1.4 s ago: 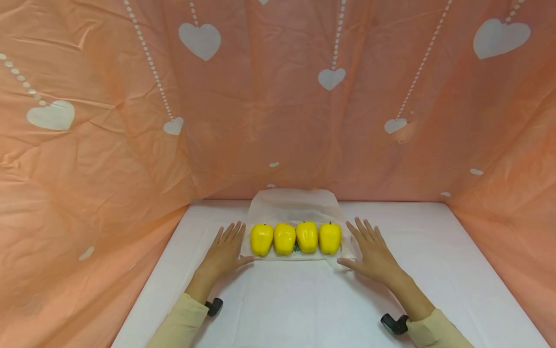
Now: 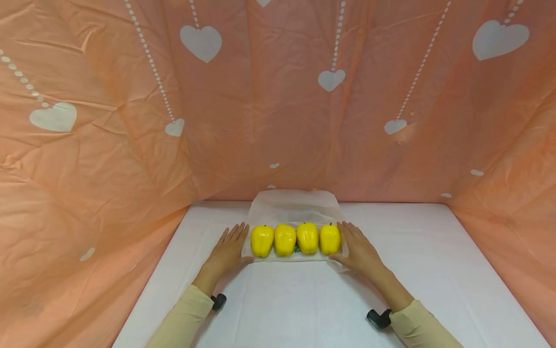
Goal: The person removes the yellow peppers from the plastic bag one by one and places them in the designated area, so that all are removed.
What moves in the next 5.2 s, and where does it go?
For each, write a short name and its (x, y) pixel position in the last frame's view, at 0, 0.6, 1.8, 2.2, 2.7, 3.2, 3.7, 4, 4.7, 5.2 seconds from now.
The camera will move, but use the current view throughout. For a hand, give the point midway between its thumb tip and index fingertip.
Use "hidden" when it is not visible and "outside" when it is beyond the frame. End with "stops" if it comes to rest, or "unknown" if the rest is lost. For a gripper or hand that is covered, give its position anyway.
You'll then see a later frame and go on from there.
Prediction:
yellow pepper: (330, 240) (331, 240) (335, 242) (345, 242) (360, 241) (372, 243) stops
right hand: (332, 240) (332, 240) (337, 243) (348, 242) (363, 242) (374, 244) (372, 245) (372, 246) (371, 244) (358, 238)

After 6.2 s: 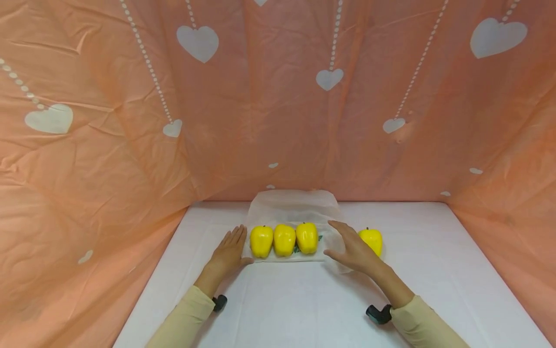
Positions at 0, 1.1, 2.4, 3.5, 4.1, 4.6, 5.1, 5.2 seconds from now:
yellow pepper: (307, 238) (307, 238) (308, 240) (315, 241) (323, 239) (337, 237) (351, 235) (354, 234)
right hand: (323, 237) (307, 236) (308, 240) (315, 240) (326, 240) (339, 239) (354, 236) (356, 236)

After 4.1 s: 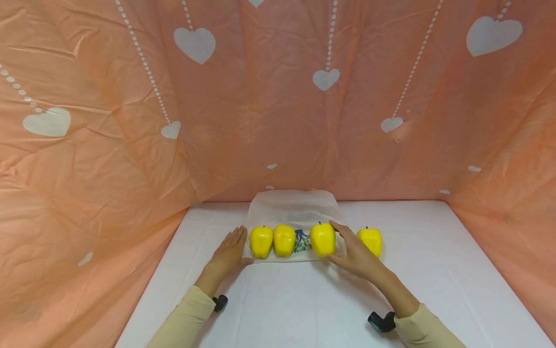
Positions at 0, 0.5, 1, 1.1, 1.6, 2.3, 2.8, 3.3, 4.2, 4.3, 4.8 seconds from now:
yellow pepper: (322, 239) (335, 237) (350, 234) (353, 233) (365, 231) (382, 230) (393, 231) (398, 236) (397, 243) stops
right hand: (325, 240) (338, 238) (353, 236) (355, 235) (366, 233) (383, 231) (396, 233) (400, 238) (397, 244) (397, 244) unknown

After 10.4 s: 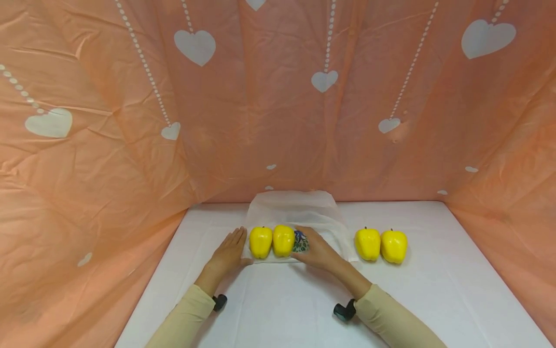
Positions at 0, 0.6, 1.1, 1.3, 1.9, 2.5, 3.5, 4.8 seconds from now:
yellow pepper: (283, 241) (283, 240) (284, 239) (284, 240) (287, 240) (291, 238) (305, 236) (341, 230)
right hand: (289, 241) (285, 242) (284, 240) (284, 240) (287, 240) (292, 239) (306, 238) (344, 233)

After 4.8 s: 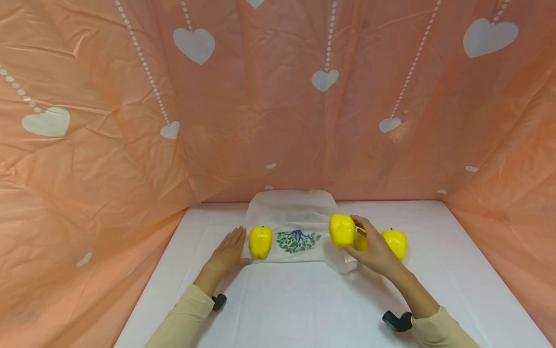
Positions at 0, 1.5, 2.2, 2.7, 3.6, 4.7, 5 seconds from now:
yellow pepper: (341, 230) (381, 225) (401, 226) (416, 226) (423, 240) (421, 246) (421, 246)
right hand: (344, 233) (384, 229) (404, 228) (419, 228) (428, 243) (424, 248) (424, 247)

